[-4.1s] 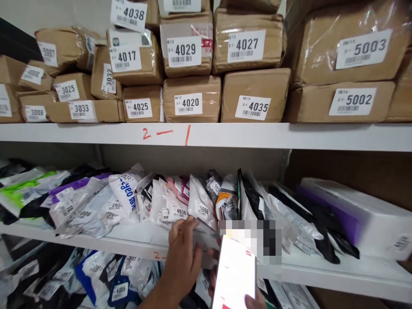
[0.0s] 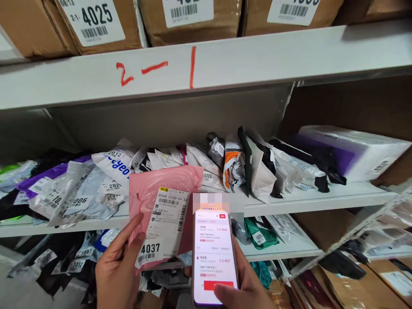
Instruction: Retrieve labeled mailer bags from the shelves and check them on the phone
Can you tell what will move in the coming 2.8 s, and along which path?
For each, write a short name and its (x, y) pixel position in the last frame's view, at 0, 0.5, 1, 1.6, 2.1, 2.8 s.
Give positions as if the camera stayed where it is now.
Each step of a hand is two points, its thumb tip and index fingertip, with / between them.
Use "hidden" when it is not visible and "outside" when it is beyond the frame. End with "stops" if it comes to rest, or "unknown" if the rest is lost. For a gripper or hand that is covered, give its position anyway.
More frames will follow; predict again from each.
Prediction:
smartphone: (214, 256) hidden hidden (219, 253) (215, 250) (216, 245)
pink mailer bag labeled 4037: (164, 218) (164, 216) (165, 215) (168, 218) (169, 227) (177, 237)
left hand: (145, 228)/(138, 217) (143, 227)/(135, 215) (143, 226)/(136, 215) (145, 224)/(137, 213) (145, 236)/(149, 234) (164, 239)/(170, 232)

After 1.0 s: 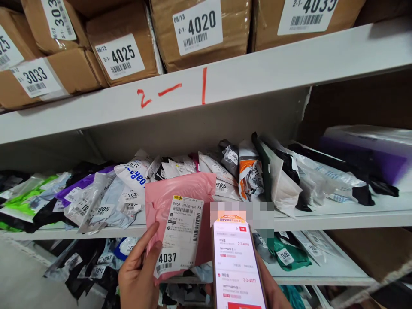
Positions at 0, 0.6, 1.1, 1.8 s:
smartphone: hidden (239, 273) (234, 270) (234, 263)
pink mailer bag labeled 4037: (179, 226) (183, 229) (184, 239) (192, 251)
left hand: (159, 237)/(152, 225) (160, 235)/(153, 222) (160, 247)/(164, 245) (179, 252)/(185, 244)

